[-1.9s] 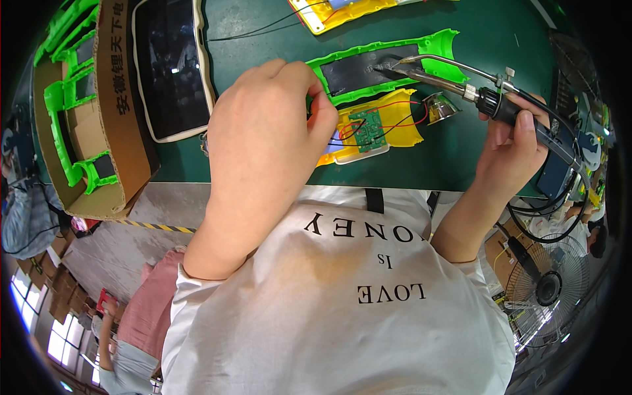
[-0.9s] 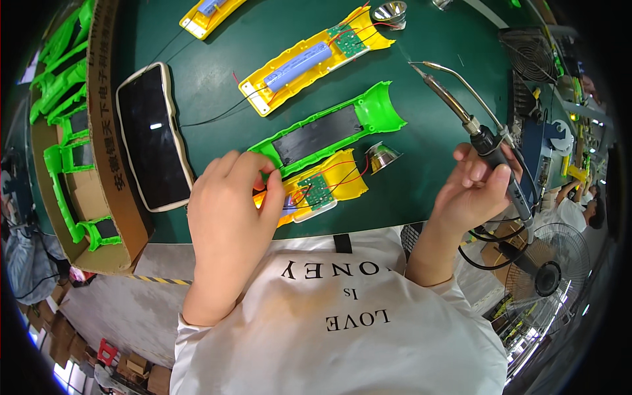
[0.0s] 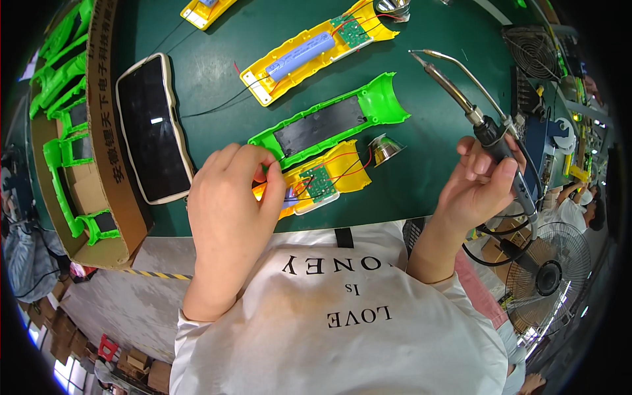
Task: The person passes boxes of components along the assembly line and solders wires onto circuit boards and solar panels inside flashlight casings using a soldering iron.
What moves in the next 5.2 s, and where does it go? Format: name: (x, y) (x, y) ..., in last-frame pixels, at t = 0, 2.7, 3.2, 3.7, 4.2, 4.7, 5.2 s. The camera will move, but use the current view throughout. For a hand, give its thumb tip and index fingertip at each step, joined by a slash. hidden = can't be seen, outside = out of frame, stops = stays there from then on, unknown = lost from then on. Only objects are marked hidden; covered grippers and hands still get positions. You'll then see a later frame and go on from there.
soldering iron with solder feed tube: (492, 138) (388, 144) (412, 136) (420, 135) (461, 104) (425, 80) (431, 97)
green casing half with solar panel: (328, 122) (323, 123) (324, 122) (323, 123) (320, 127) (320, 123) (317, 130)
left hand: (271, 170)/(266, 169) (269, 162)/(263, 160) (270, 160)/(262, 162) (269, 160)/(263, 162) (268, 170)/(261, 169) (314, 172)/(312, 157) (319, 163)/(314, 158)
right hand: (515, 166)/(506, 134) (389, 143)/(393, 129) (431, 129)/(428, 117) (447, 132)/(434, 120) (486, 104)/(461, 90) (450, 78)/(424, 78) (462, 96)/(434, 86)

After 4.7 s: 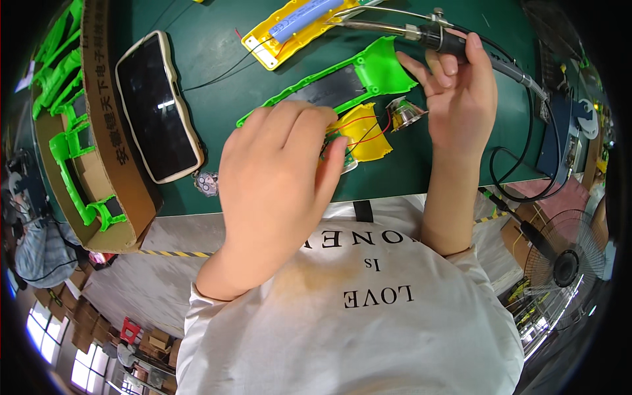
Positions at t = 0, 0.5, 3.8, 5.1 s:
soldering iron with solder feed tube: (446, 41) (454, 59) (458, 115) (517, 106)
left hand: (329, 140)/(325, 123) (334, 130)/(329, 124) (329, 115)/(319, 117) (292, 89)/(285, 68)
right hand: (473, 41)/(445, 39) (488, 60)/(457, 48) (468, 120)/(469, 99) (537, 116)/(524, 100)

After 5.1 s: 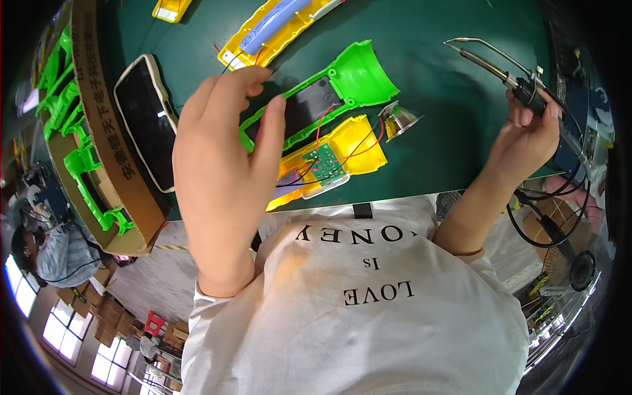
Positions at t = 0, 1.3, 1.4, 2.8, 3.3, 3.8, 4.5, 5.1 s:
soldering iron with solder feed tube: (527, 95) (517, 110) (519, 119) (522, 137) (521, 132) (540, 163) (493, 193) (490, 188)
green casing half with solar panel: (311, 102) (324, 159) (325, 159) hidden hidden hidden hidden hidden
yellow casing half with battery and circuit board: (319, 165) (338, 173) (339, 176) hidden hidden hidden hidden hidden
yellow casing half with battery and circuit board: (278, 24) (278, 24) (278, 24) (278, 24) (330, 71) (334, 159) (347, 150) (348, 153)
left hand: (268, 103)/(258, 82) (313, 194)/(297, 149) (309, 199)/(293, 152) outside (315, 109)/(298, 67) (297, 189)/(268, 166) (344, 156)/(330, 147) (332, 155)/(332, 144)
right hand: (550, 106)/(535, 87) (534, 113)/(528, 109) (535, 123)/(529, 119) (536, 144)/(523, 136) (532, 132)/(527, 127) (555, 174)/(546, 157) (517, 210)/(509, 182) (514, 201)/(508, 174)

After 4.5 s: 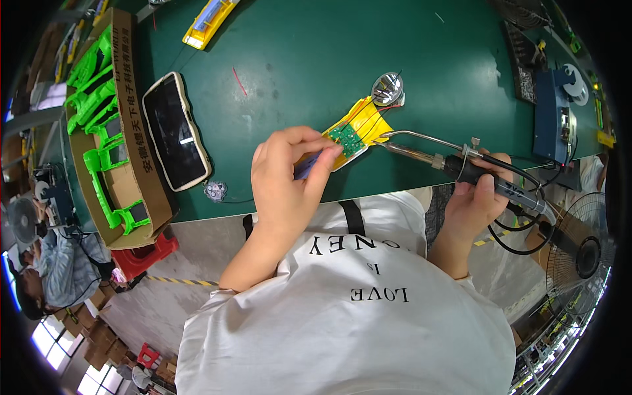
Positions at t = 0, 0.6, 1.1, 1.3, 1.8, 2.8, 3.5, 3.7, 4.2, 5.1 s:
soldering iron with solder feed tube: (464, 169) (460, 163) (446, 160) (437, 162) (431, 163) (418, 166) (419, 166) (419, 167) (414, 171) (430, 167)
left hand: (334, 152)/(322, 142) (324, 151)/(324, 143) (324, 146)/(324, 140) (328, 148)/(327, 142) (322, 140)/(323, 134) (322, 139)/(324, 130) stops
right hand: (488, 176)/(478, 158) (483, 168)/(474, 150) (461, 167)/(459, 152) (448, 168)/(449, 154) (441, 169)/(443, 154) (421, 175)/(432, 155) (423, 176)/(434, 157) (420, 177)/(435, 158) (410, 184)/(431, 164) (434, 178)/(449, 158)

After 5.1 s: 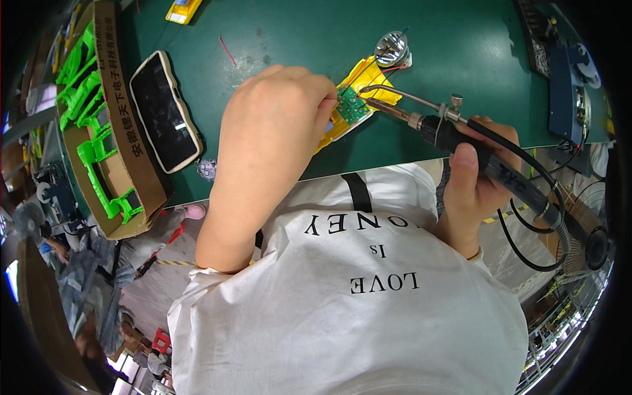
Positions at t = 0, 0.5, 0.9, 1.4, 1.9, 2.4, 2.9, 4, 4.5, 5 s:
soldering iron with solder feed tube: (444, 134) (454, 132) (470, 129) (477, 132) (466, 136) (450, 136) (449, 134) (449, 133) (443, 133) (444, 137)
left hand: (318, 103)/(321, 93) (312, 102)/(313, 94) (263, 213)/(270, 204) (274, 157)/(264, 138) (327, 128)/(325, 123) (328, 127)/(327, 127) (324, 127)/(327, 120) (325, 125)/(328, 120) (325, 124)/(326, 120) (328, 125)/(325, 126)
right hand: (450, 146)/(465, 125) (466, 144)/(475, 126) (490, 140)/(486, 118) (501, 147)/(494, 118) (484, 146)/(488, 125) (460, 140)/(470, 124) (460, 138)/(470, 123) (463, 135)/(474, 119) (453, 138)/(466, 121) (459, 143)/(464, 126)

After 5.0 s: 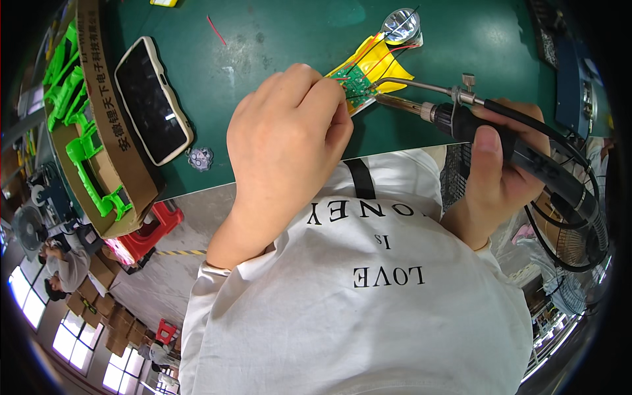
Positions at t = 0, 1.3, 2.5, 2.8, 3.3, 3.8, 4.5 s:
soldering iron with solder feed tube: (460, 121) (519, 120) (541, 95) (554, 124) (553, 131) (545, 123) (470, 73)
yellow casing half with battery and circuit board: (354, 85) (350, 101) (356, 108) stops
green casing half with solar panel: (85, 145) (85, 145) (111, 90) (351, 45) stops
left hand: (329, 105)/(326, 105) (337, 135)/(329, 82) (126, 147)/(112, 143) (327, 82)/(331, 69) (416, 76)/(411, 53) (345, 106)/(340, 98) (293, 93)/(288, 82)
right hand: (478, 129)/(481, 110) (539, 131)/(532, 113) (563, 107)/(548, 93) (573, 139)/(559, 118) (569, 152)/(560, 132) (567, 141)/(552, 116) (486, 75)/(482, 63)

